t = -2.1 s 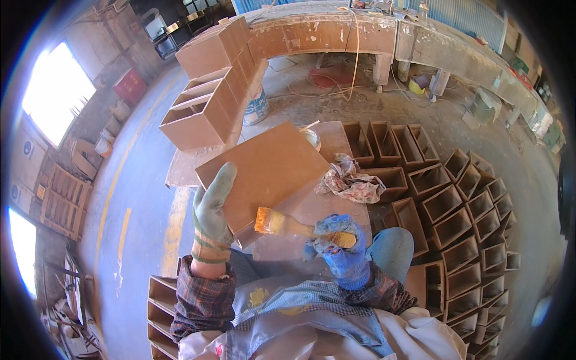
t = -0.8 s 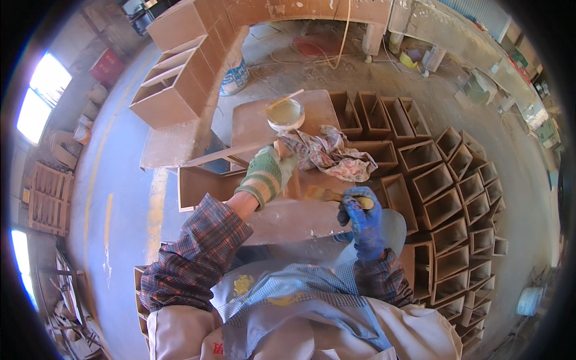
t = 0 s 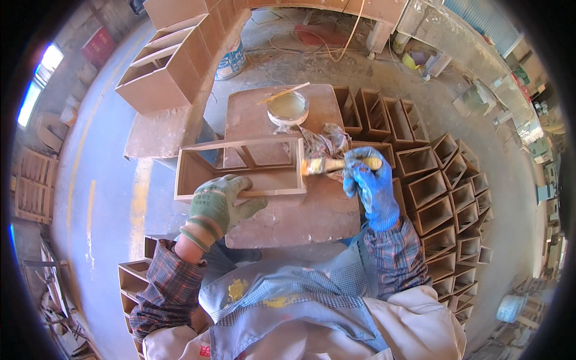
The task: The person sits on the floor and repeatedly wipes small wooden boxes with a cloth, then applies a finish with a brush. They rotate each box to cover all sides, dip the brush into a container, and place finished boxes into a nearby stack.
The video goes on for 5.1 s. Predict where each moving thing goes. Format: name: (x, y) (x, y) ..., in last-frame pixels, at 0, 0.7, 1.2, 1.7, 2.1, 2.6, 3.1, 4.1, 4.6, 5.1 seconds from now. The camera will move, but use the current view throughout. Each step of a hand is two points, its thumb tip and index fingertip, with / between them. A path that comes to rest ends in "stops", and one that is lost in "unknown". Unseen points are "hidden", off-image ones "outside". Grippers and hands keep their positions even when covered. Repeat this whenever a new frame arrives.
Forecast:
open wooden box with slotted side: (241, 171) (243, 171) (242, 170) (241, 170) (241, 168) (236, 169) (235, 180) (241, 180) stops
wooden-handled paintbrush: (338, 165) (337, 139) (343, 175) (336, 153) (339, 138) (384, 182) (307, 129) (281, 133) (305, 103) (313, 108)
left hand: (262, 204)/(247, 185) (262, 205)/(251, 195) (263, 203)/(251, 194) (262, 200)/(251, 193) (260, 200)/(249, 191) (250, 189)/(234, 187) (261, 215)/(242, 193) (232, 239)/(248, 228) (235, 240)/(243, 232) (234, 242)/(245, 235)
right hand: (353, 161)/(348, 156) (348, 139)/(348, 137) (356, 181)/(355, 176) (344, 149)/(344, 149) (347, 140)/(346, 139) (395, 182)/(393, 178) (315, 130)/(314, 122) (282, 131)/(284, 130) (301, 97)/(307, 100) (313, 104)/(318, 106)

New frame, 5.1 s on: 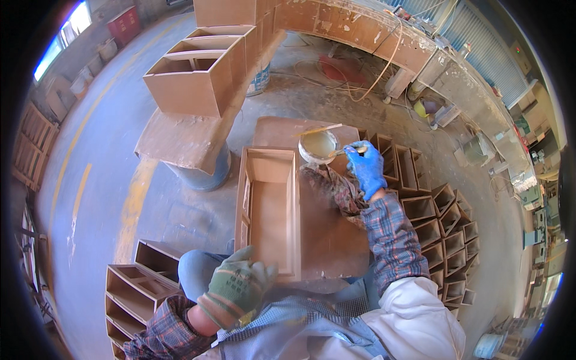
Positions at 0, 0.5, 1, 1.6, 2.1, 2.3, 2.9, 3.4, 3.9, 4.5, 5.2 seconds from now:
open wooden box with slotted side: (269, 211) (269, 212) (269, 211) (270, 211) (269, 211) (270, 210) (269, 211) (269, 212) (267, 208) (289, 224) (298, 232)
wooden-handled paintbrush: (345, 151) (336, 247) (329, 179) (332, 214) (338, 246) (334, 276) (336, 271) (341, 247) (359, 286) (337, 271) (404, 235)
left hand: (255, 271)/(269, 265) (256, 272)/(270, 262) (253, 270)/(269, 263) (254, 274)/(269, 265) (255, 269)/(268, 261) (259, 271)/(270, 264) (259, 271)/(267, 266) (260, 272)/(267, 265) (278, 273)/(275, 257) (301, 263)/(303, 252) (294, 265)/(294, 245)
right hand: (346, 147)/(349, 150) (348, 250)/(344, 239) (335, 184)/(334, 175) (340, 221)/(340, 212) (345, 254)/(343, 244) (340, 279)/(339, 268) (349, 280)/(344, 267) (346, 253)/(344, 245) (384, 297)/(373, 275) (363, 290)/(355, 264) (411, 249)/(408, 240)

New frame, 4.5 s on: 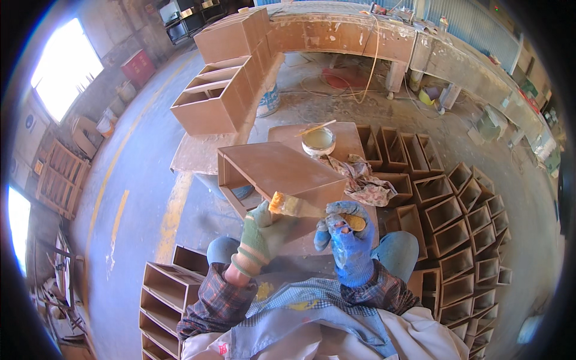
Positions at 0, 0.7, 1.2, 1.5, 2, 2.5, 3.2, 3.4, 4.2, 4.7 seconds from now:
open wooden box with slotted side: (281, 187) (283, 187) (285, 172) (282, 177) (280, 174) (263, 191) (282, 199) stops
wooden-handled paintbrush: (315, 212) (392, 188) (297, 241) (372, 176) (354, 209) (394, 196) (357, 171) (351, 154) (349, 154) (324, 178)
left hand: (295, 218)/(296, 210) (283, 212)/(283, 199) (247, 167)/(250, 158) (245, 169)/(249, 160) (245, 164)/(249, 155) (312, 179)/(305, 179) (299, 229)/(292, 213) (296, 227)/(294, 217) stops
right hand: (338, 226)/(334, 209) (396, 200)/(394, 195) (316, 251)/(319, 235) (387, 189)/(383, 178) (352, 226)/(357, 207) (405, 214)/(400, 204) (373, 193)/(370, 189) (371, 172)/(370, 168) (371, 167)/(371, 167) (352, 217)/(354, 212)

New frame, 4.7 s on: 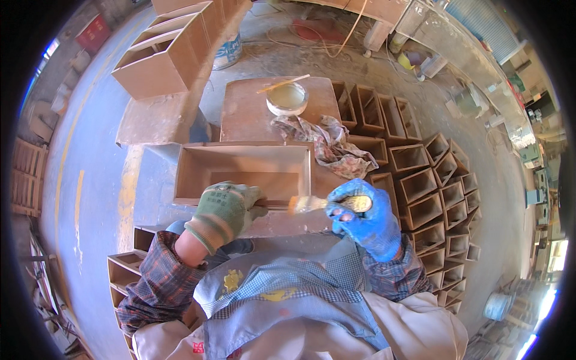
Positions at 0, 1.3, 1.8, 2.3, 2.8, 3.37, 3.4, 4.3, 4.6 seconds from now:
wooden-handled paintbrush: (328, 204) (327, 178) (327, 174) (309, 139) (294, 89) (289, 88) stops
stained patterned cloth rag: (331, 145) (331, 145) (331, 145) (331, 145) (331, 145) (352, 138) (355, 140) (383, 238) (415, 217)
left hand: (261, 212)/(260, 199) (339, 190)/(352, 179) (335, 161)/(351, 160) (341, 165)/(344, 158) (277, 250)/(295, 237) (288, 219)/(287, 192) (291, 218)/(289, 195) (306, 209)/(317, 179) (340, 195)/(343, 183)
right hand: (337, 210)/(338, 201) (354, 194)/(352, 177) (385, 213)/(387, 173) (355, 143)/(353, 131) (309, 94)/(311, 93) (328, 155)/(334, 146) (330, 159)/(334, 150) (344, 238)/(343, 220) (342, 228)/(363, 185)

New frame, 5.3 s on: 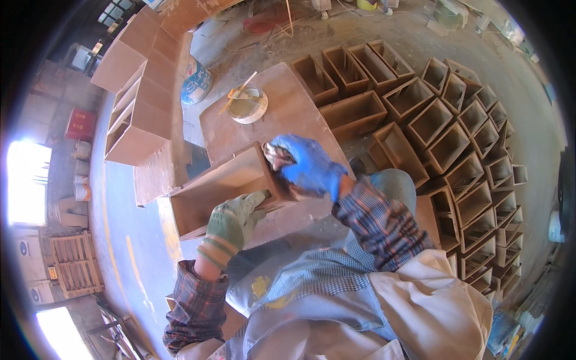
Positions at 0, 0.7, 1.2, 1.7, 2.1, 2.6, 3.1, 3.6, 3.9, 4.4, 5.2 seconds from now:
open wooden box with slotted side: (232, 191) (227, 182) (227, 183) (234, 179) (234, 177) (236, 173) (231, 175) (188, 217) (202, 199) (203, 205) (201, 196)
stained patterned cloth rag: (280, 157) (281, 195) (293, 202) (234, 221) (176, 252) (211, 256) (178, 270) (151, 304) (127, 299) (159, 285) (122, 282)
left hand: (262, 213)/(265, 194) (264, 187)/(265, 169) (253, 188)/(237, 165) (189, 202)/(184, 201) (194, 197)/(193, 201) (199, 189)/(195, 190) (197, 190)/(194, 196) (204, 267)/(193, 252) (222, 237)/(196, 222) (233, 244)/(218, 230) (190, 200)/(179, 185)
right hand: (282, 169)/(278, 158) (297, 201)/(290, 187) (303, 196)/(309, 178) (289, 191)/(295, 171) (217, 239)/(208, 229) (251, 226)/(251, 215) (284, 184)/(291, 159) (215, 268)/(213, 251) (225, 208)/(215, 201) stops

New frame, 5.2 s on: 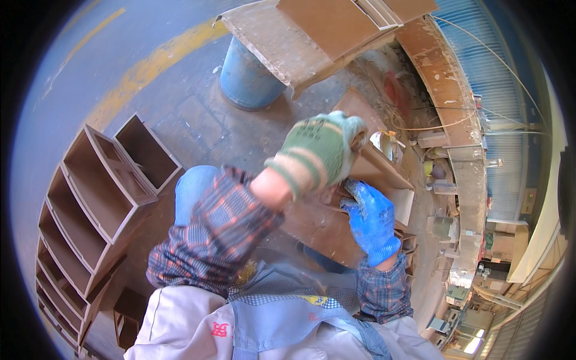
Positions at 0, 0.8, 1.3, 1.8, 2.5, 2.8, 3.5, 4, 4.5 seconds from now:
open wooden box with slotted side: (364, 175) (366, 180) (364, 227) (369, 219) (364, 219) (371, 220) (365, 215) (358, 214) (345, 312)
stained patterned cloth rag: (353, 139) (286, 169) (313, 243) (389, 176) (291, 223) (333, 257) (321, 164) (323, 154) (323, 154)
left hand: (344, 153)/(356, 132) (272, 182)/(281, 155) (313, 252)/(315, 219) (395, 181)/(388, 172) (300, 228)/(294, 221) (344, 289)/(352, 264) (349, 166)/(345, 153) (357, 194)/(353, 167) (300, 294)/(262, 242)
right hand: (347, 203)/(348, 182) (333, 171)/(346, 173) (338, 281)/(346, 253) (338, 288)/(340, 270) (338, 284)/(339, 260) (337, 283)/(339, 256) (374, 267)/(376, 251) (365, 265)/(364, 250) (384, 265)/(378, 241)

